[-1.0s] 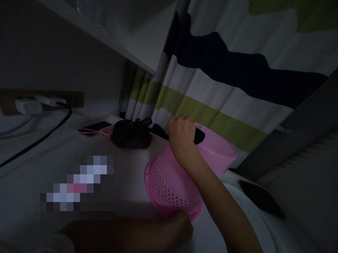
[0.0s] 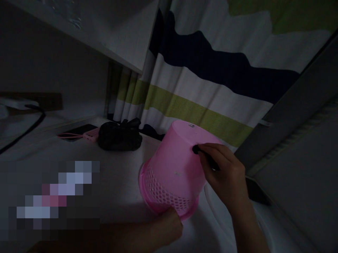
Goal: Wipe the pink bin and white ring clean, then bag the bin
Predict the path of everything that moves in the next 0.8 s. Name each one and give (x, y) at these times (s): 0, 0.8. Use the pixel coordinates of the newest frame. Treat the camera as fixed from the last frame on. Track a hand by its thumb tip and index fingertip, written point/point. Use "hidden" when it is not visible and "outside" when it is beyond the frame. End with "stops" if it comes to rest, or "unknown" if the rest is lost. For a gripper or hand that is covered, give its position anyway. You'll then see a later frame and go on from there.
black wiping cloth: (207, 157) (231, 153)
right hand: (202, 155)/(198, 147) (227, 152)/(225, 146)

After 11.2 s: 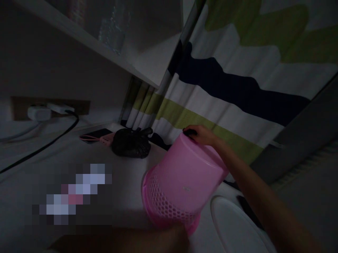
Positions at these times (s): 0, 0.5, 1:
black wiping cloth: (191, 132) (217, 146) (212, 143)
right hand: (191, 136)/(184, 133) (214, 148)/(206, 145) (211, 145)/(202, 142)

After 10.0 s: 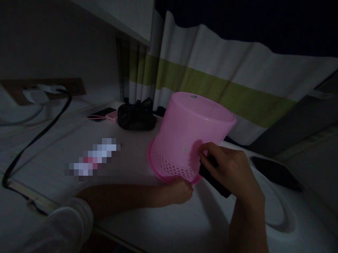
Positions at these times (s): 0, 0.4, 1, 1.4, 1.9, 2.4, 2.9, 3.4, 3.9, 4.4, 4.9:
black wiping cloth: (212, 176) (205, 175) (210, 180) (228, 175) (222, 138) (224, 138) (225, 137) (226, 137) (226, 137) (220, 136) (220, 135)
right hand: (200, 154)/(200, 151) (197, 154)/(188, 147) (207, 157)/(198, 154) (219, 151)/(221, 151) (204, 139)/(231, 125) (209, 135)/(226, 119) (212, 134)/(227, 120) (213, 134)/(228, 120) (213, 134)/(228, 120) (204, 131)/(221, 119) (203, 130)/(217, 121)

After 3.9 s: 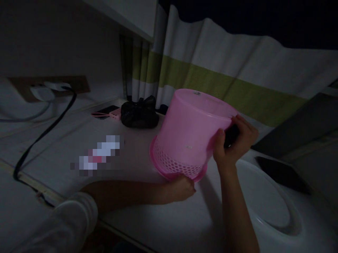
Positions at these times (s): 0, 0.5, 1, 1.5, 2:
left hand: (191, 190)/(185, 190) (177, 188)/(182, 173) (180, 182)/(187, 169) stops
right hand: (217, 132)/(233, 118) (208, 128)/(225, 117) (207, 127)/(222, 118) stops

